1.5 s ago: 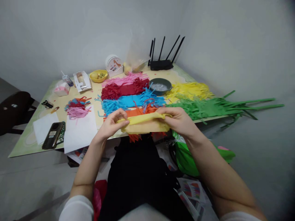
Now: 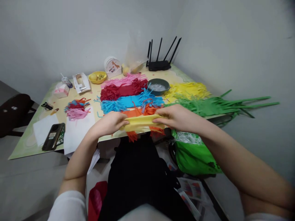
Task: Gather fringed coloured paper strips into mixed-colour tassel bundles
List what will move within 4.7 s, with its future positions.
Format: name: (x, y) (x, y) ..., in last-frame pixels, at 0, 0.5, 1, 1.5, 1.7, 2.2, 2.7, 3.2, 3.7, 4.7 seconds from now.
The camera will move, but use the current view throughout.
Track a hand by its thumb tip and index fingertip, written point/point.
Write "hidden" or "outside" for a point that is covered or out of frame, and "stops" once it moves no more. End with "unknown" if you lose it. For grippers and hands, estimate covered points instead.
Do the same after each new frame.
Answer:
yellow fringed paper sheet: (142, 122) (135, 127) (139, 128) (141, 122) (141, 124) (141, 124) (142, 125) (139, 123) (140, 124) (140, 126)
left hand: (128, 122)/(120, 128) (126, 127)/(121, 131) (132, 124)/(125, 130) (130, 123)/(128, 122) (126, 126)/(129, 126) (130, 125)/(124, 129) (131, 126)/(129, 127) (126, 125)/(127, 127) (130, 125)/(130, 124) (127, 128)/(130, 131)
right hand: (153, 120)/(162, 124) (140, 125)/(140, 124) (144, 123)/(150, 127) (151, 121)/(150, 121) (156, 125)/(151, 125) (158, 126)/(153, 129) (151, 124)/(154, 125) (153, 123)/(150, 124) (151, 124)/(148, 121) (153, 128)/(150, 130)

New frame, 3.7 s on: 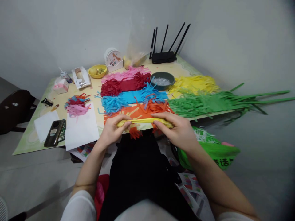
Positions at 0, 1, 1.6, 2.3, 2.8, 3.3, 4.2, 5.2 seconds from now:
yellow fringed paper sheet: (142, 122) (143, 124) (146, 133) (138, 126) (137, 116) (135, 116) (134, 119) (126, 122)
small clear plastic ring: hidden hidden hidden hidden hidden hidden (156, 77) (131, 115)
left hand: (132, 122)/(132, 122) (129, 126)/(132, 129) (140, 134)/(142, 135) (133, 122)/(136, 121) (129, 107)/(133, 108) (131, 106)/(133, 106) (131, 108)/(134, 108) (130, 116)/(131, 117)
right hand: (155, 122)/(151, 118) (157, 126)/(153, 129) (159, 138)/(152, 142) (137, 127)/(135, 128) (137, 108)/(133, 108) (154, 84)/(155, 82) (156, 77)/(156, 78) (132, 112)/(134, 116)

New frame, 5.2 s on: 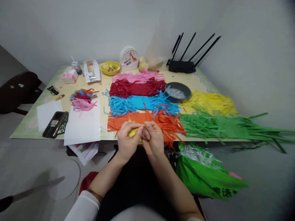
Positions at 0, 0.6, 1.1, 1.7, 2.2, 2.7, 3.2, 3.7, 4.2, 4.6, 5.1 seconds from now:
yellow fringed paper sheet: (136, 132) (136, 133) (138, 134) (138, 141) (138, 140) (138, 135) (141, 142) (103, 130) (78, 112) (77, 108) (77, 108)
green fringed paper sheet: hidden hidden hidden hidden hidden hidden hidden hidden hidden (236, 119) (247, 118)
left hand: (142, 127)/(142, 128) (140, 128)/(140, 129) (143, 130)/(142, 132) (143, 130)/(141, 129) (141, 130)/(140, 130) (143, 132)/(142, 134) (144, 132)/(145, 132) (95, 116)/(95, 116) (90, 106)/(91, 108) (167, 106)/(167, 105) (236, 128)/(237, 125)
right hand: (146, 124)/(146, 127) (144, 126)/(142, 127) (146, 127)/(144, 129) (144, 128)/(142, 128) (144, 129)/(142, 129) (144, 130)/(142, 129) (144, 129)/(142, 130) (145, 127)/(142, 121) (169, 128)/(164, 127) (246, 129)/(242, 126) (242, 129)/(243, 127)

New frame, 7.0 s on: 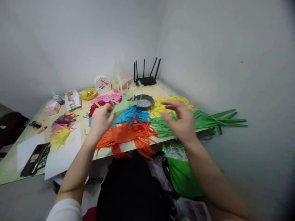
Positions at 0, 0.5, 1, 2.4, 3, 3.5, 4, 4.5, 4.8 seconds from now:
green fringed paper sheet: (122, 106) (111, 130) (116, 134) (119, 140) (115, 138) (113, 138) (112, 139) (114, 140) (115, 138)
left hand: (112, 114)/(113, 113) (94, 135)/(96, 133) (108, 133)/(106, 136) (111, 142)/(107, 146) (109, 141)/(102, 144) (98, 141)/(102, 138) (101, 140)/(95, 144) (103, 142)/(100, 142) (100, 141)/(104, 141)
right hand: (163, 113)/(164, 104) (120, 125)/(119, 124) (123, 133)/(123, 132) (124, 142)/(118, 130) (121, 138)/(123, 138) (126, 139)/(120, 140) (123, 140)/(125, 144) (125, 140)/(126, 140) (126, 140)/(122, 139)

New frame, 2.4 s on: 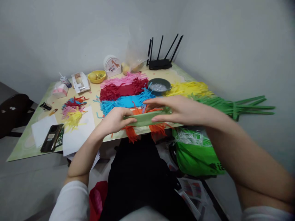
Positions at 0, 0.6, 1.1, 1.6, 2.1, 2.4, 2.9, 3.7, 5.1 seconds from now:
green fringed paper sheet: (144, 118) (140, 116) (138, 116) (138, 117) (139, 118) (141, 116) (140, 118) (139, 121) (139, 125)
left hand: (136, 120)/(131, 124) (134, 118)/(125, 122) (123, 118)/(126, 116) (127, 117)/(119, 121) (130, 118)/(125, 119) (127, 117)/(130, 118) (130, 120)/(126, 120) (129, 121)/(123, 129) (130, 127)/(136, 126)
right hand: (154, 119)/(144, 107) (147, 116)/(150, 116) (155, 116)/(149, 117) (153, 116)/(155, 121) (153, 117)/(154, 118) (155, 117)/(150, 116) (153, 119)/(150, 117) (153, 121)/(147, 119) (152, 125)/(146, 131)

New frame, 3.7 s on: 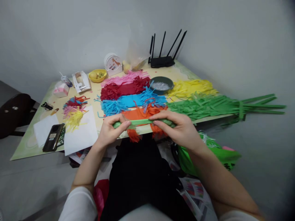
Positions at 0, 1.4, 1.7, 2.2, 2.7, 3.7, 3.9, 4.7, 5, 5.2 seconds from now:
green fringed paper sheet: (140, 122) (141, 126) (141, 127) (134, 124) (130, 112) (127, 122) (126, 123) (125, 139) (124, 142) (127, 142)
small clear plastic ring: hidden hidden hidden hidden hidden (161, 81) (160, 81) (127, 121) (127, 124) (128, 124)
left hand: (130, 122)/(123, 130) (131, 128)/(137, 127) (135, 128)/(138, 128) (127, 123)/(132, 121) (125, 108)/(128, 106) (126, 109)/(126, 111) (125, 109)/(125, 111) (126, 123)/(127, 124) (127, 126)/(129, 125) (125, 126)/(127, 125)
right hand: (154, 122)/(149, 120) (154, 126)/(148, 132) (153, 132)/(144, 131) (134, 127)/(133, 126) (129, 109)/(127, 109) (163, 83)/(161, 83) (160, 83)/(158, 83) (126, 123)/(128, 122) stops

